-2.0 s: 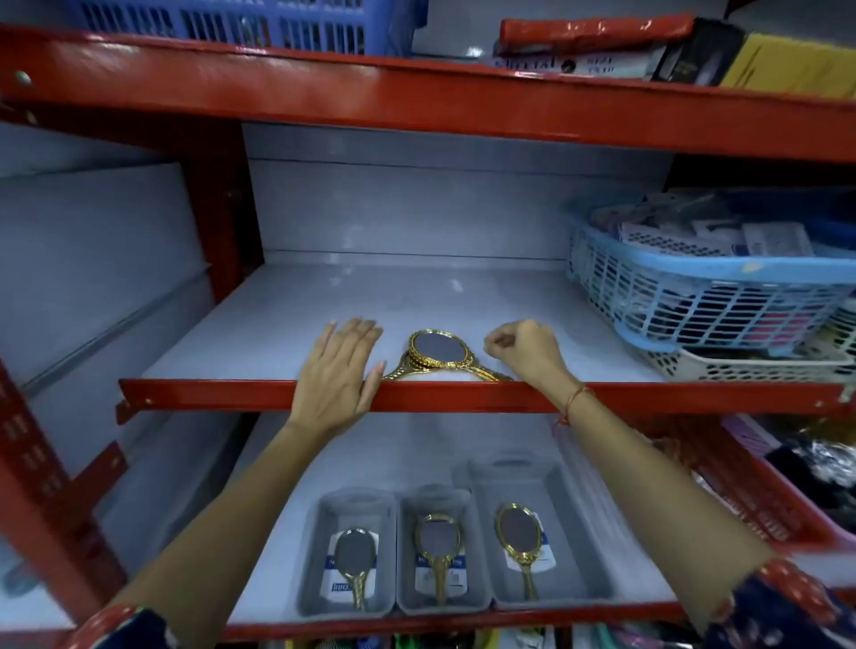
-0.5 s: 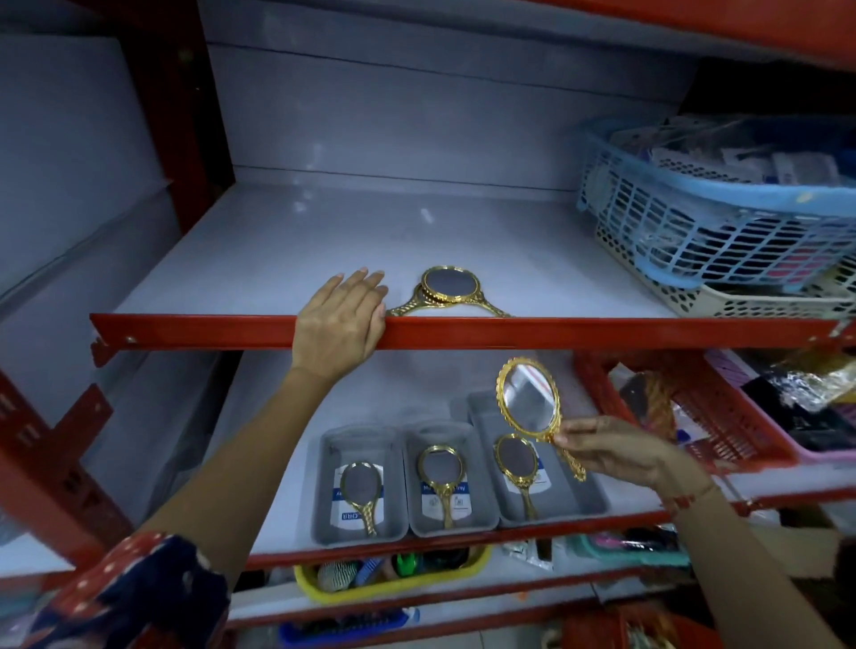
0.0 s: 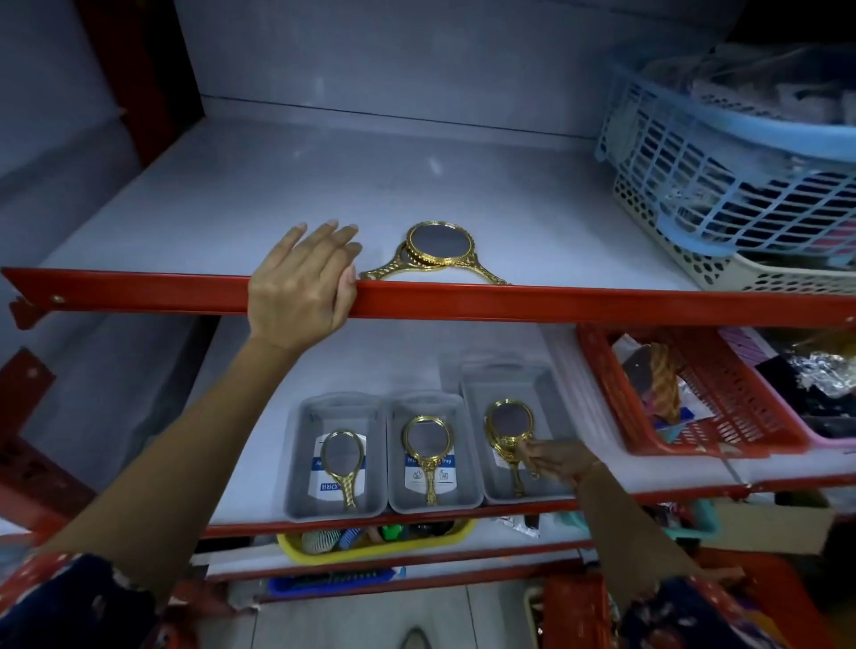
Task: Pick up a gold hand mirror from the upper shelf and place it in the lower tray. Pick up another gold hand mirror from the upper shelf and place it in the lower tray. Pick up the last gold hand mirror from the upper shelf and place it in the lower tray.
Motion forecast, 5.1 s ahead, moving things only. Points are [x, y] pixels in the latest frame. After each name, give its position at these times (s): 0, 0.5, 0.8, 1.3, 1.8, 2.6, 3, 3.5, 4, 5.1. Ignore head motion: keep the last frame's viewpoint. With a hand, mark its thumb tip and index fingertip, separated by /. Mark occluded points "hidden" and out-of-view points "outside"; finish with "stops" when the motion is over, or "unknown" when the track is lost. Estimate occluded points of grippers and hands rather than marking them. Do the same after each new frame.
ornate oval gold hand mirror: [516, 412] [509, 435] stops
round gold hand mirror: [441, 245] [441, 245] [441, 245] [443, 244] [469, 198] [433, 435] [427, 444] stops
small oval gold hand mirror: [400, 262] [400, 262] [400, 262] [400, 262] [400, 262] [400, 262] [400, 262] [400, 262] [397, 251] [402, 193]

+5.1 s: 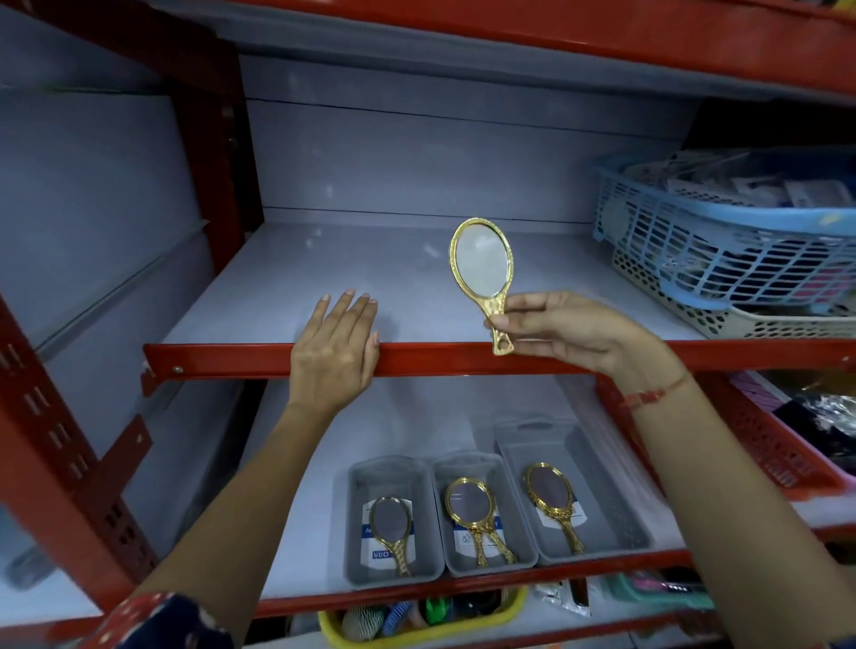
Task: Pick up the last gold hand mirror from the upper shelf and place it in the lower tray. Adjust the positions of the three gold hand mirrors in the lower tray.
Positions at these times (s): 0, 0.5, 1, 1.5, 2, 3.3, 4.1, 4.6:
small oval gold hand mirror: [483, 270] [438, 459] [397, 513] [393, 518] [390, 522] stops
left hand: [371, 324]/[366, 297] [369, 323]/[369, 297] [372, 345]/[375, 306] [370, 500]/[368, 512] [364, 491]/[385, 524] [459, 486]/[479, 518] [461, 486]/[473, 524] [454, 487]/[481, 533]
right hand: [496, 326]/[486, 316] [456, 508]/[451, 495] [408, 547]/[411, 539] [413, 529]/[408, 533] [405, 536]/[400, 547] [488, 517]/[484, 528] [486, 513]/[485, 528] [487, 524]/[486, 544]

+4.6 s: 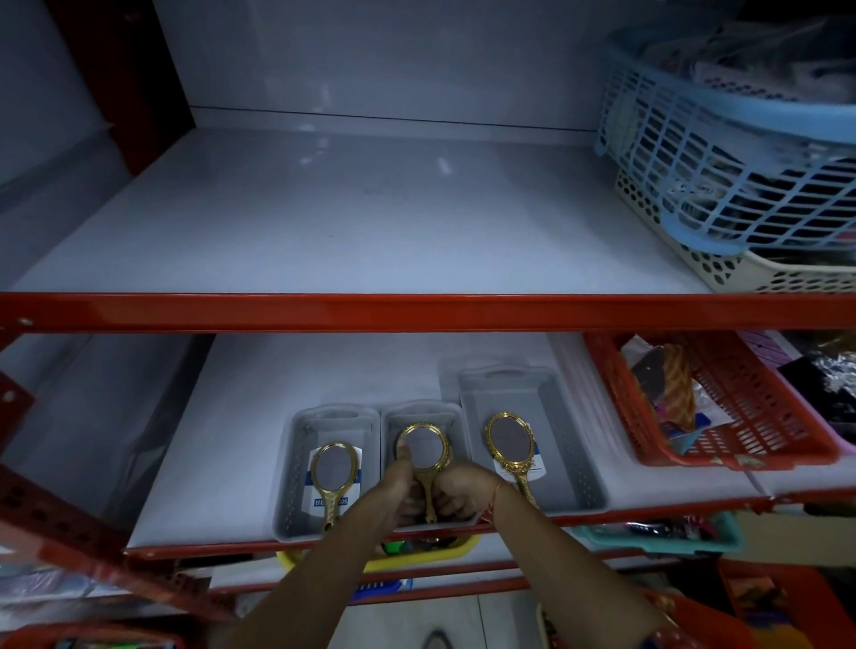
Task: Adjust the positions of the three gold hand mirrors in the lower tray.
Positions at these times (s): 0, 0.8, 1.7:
left hand: [402, 440]/[430, 484] [490, 427]/[513, 453] [506, 437]/[520, 472]
right hand: [430, 480]/[431, 497] [532, 445]/[531, 450] [528, 477]/[528, 486]

